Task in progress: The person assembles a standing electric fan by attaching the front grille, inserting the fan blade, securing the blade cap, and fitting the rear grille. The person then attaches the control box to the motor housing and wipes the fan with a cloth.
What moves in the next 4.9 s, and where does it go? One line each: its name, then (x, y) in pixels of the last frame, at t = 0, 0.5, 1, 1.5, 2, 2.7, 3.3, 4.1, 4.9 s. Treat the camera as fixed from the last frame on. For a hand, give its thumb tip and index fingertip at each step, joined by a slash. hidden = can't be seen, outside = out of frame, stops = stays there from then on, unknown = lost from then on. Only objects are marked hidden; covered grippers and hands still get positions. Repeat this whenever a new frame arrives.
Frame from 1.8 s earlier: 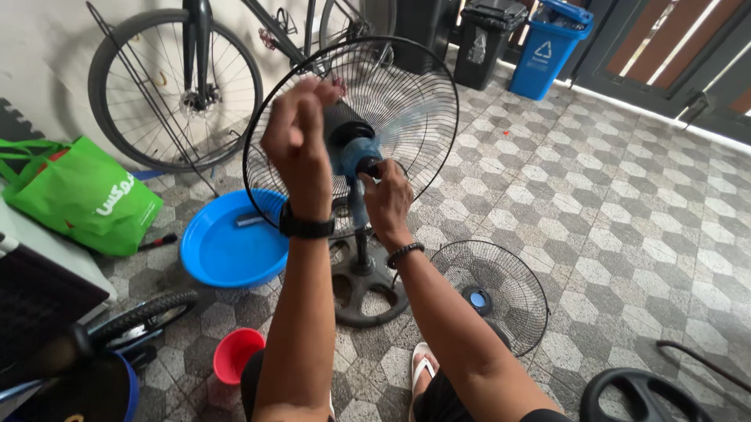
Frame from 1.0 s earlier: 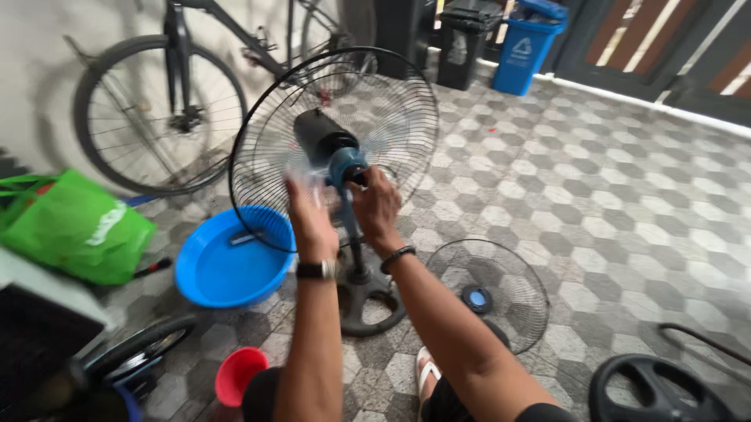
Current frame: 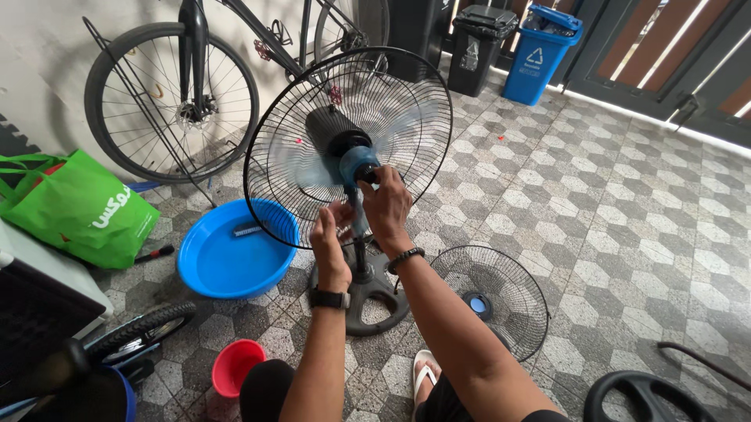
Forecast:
left hand: (323, 209)/(343, 203) (315, 217)/(339, 216) (245, 138)/(299, 80) (316, 213)/(327, 214) (345, 164)/(338, 172) (356, 153)/(346, 165) (356, 152)/(347, 166) (358, 155)/(348, 161) (357, 160)/(345, 163)
right hand: (363, 181)/(377, 173) (360, 180)/(376, 174) (374, 177)/(381, 188) (362, 166)/(370, 192) (361, 174)/(379, 190) (365, 179)/(380, 190) (364, 172)/(374, 184) (364, 174)/(375, 187) (363, 179)/(376, 191)

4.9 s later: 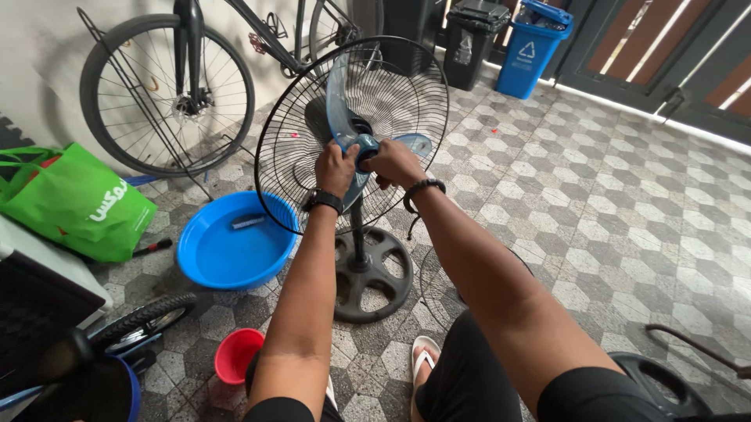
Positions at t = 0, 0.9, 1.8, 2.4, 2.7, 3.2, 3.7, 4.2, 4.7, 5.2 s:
front wire grille with blue center: (458, 292) (458, 292) (458, 292) (458, 292) (458, 292) (458, 292) (458, 292) (458, 292) (458, 292) (459, 253)
left hand: (355, 143)/(343, 147) (351, 139)/(337, 138) (349, 143)/(343, 148) (247, 204)/(236, 203) (247, 188)/(265, 184) (244, 198)/(240, 193) (339, 162)/(321, 151) (396, 258)/(386, 239) (332, 295)/(324, 293) (362, 279)/(352, 274)
right hand: (361, 161)/(374, 174) (357, 154)/(370, 175) (356, 159)/(372, 178) (461, 141)/(463, 144) (449, 146)/(438, 147) (466, 158)/(462, 147) (397, 148)/(396, 136) (424, 202)/(419, 197) (455, 224)/(455, 221) (441, 324)/(442, 321)

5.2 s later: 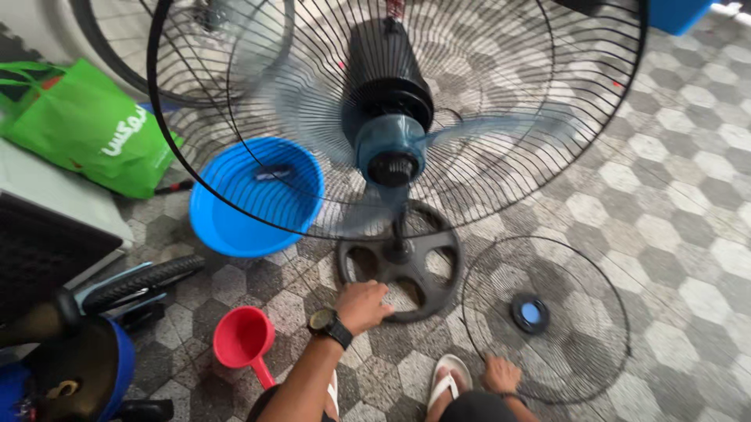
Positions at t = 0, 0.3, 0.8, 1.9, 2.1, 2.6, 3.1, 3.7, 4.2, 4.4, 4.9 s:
front wire grille with blue center: (533, 314) (536, 310) (549, 358) outside outside outside hidden (422, 418) outside hidden outside
left hand: (392, 309)/(382, 296) (385, 306)/(373, 297) (388, 301)/(376, 289) (227, 242)/(244, 258) (216, 240)/(241, 256) (198, 252)/(224, 263) (236, 316)/(249, 288) (193, 275)/(226, 285) (93, 318)/(155, 297) outside outside
right hand: (485, 362)/(487, 356) (504, 368)/(501, 362) (588, 299)/(580, 290) (514, 231)/(494, 229) (581, 205)/(566, 182) (654, 189)/(609, 186) (371, 295)/(389, 279) (657, 290)/(612, 265) (747, 299)/(687, 318) outside outside/(727, 277)

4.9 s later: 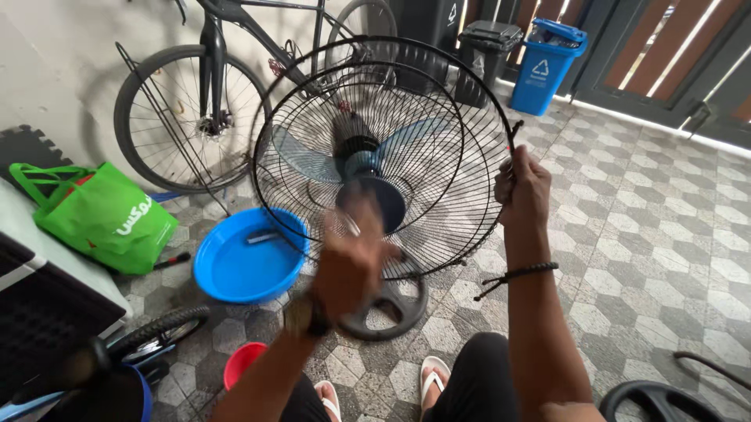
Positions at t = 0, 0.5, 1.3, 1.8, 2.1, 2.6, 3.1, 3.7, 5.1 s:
front wire grille with blue center: (375, 197) (382, 194) (369, 172) (369, 178) (368, 182) (366, 186) (363, 189) (371, 184) (365, 192)
left hand: (382, 217)/(370, 182) (386, 223)/(376, 200) (261, 182)/(250, 173) (267, 184)/(253, 173) (269, 184)/(253, 171) (267, 186)/(252, 175) (271, 188)/(242, 170) (275, 186)/(252, 165) (242, 180)/(246, 173)
right hand: (526, 149)/(508, 170) (526, 153)/(509, 173) (476, 109)/(467, 109) (468, 117)/(460, 113) (466, 120)/(458, 113) (463, 130)/(462, 118) (459, 134)/(467, 113) (461, 129)/(461, 108) (460, 121)/(454, 117)

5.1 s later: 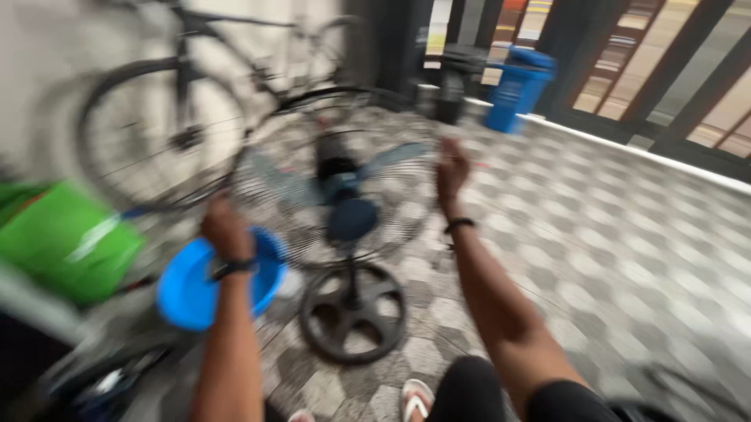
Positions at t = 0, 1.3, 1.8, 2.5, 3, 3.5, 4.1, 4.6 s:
front wire grille with blue center: (351, 216) (361, 223) (358, 231) (357, 225) (359, 225) (363, 231) (361, 225) (356, 225)
left hand: (221, 201)/(226, 192) (301, 272)/(303, 268) (306, 274)/(305, 267) (303, 274)/(306, 271) (306, 266)/(308, 265) (306, 270)/(303, 272) (291, 271)/(308, 272) (308, 269)/(313, 275)
right hand: (448, 147)/(441, 143) (423, 236)/(416, 242) (417, 239)/(412, 239) (437, 235)/(421, 231) (438, 229)/(422, 226) (439, 229)/(419, 224) (441, 231)/(417, 236) (431, 238)/(419, 238)

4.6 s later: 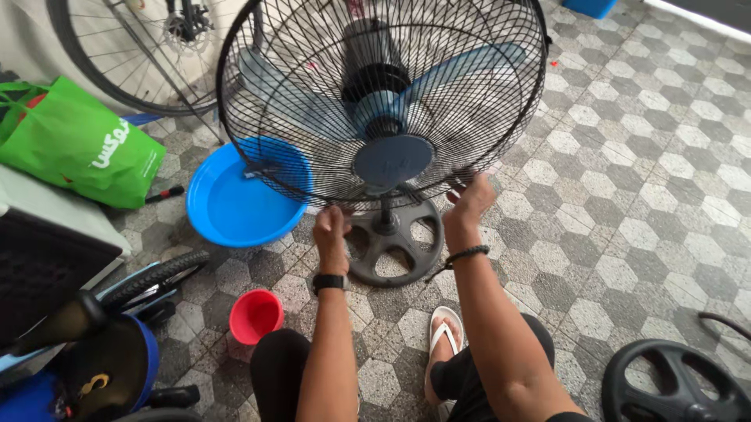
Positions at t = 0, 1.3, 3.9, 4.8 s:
front wire grille with blue center: (393, 155) (402, 165) (404, 172) (423, 176)
black standing fan with rear grille: (375, 81) (378, 89) (387, 89) (398, 106)
left hand: (337, 210)/(342, 211) (264, 219)/(281, 205) outside (193, 108)/(258, 110)
right hand: (486, 172)/(469, 170) (590, 66)/(550, 44) (369, 198)/(362, 182) (606, 81)/(563, 60)

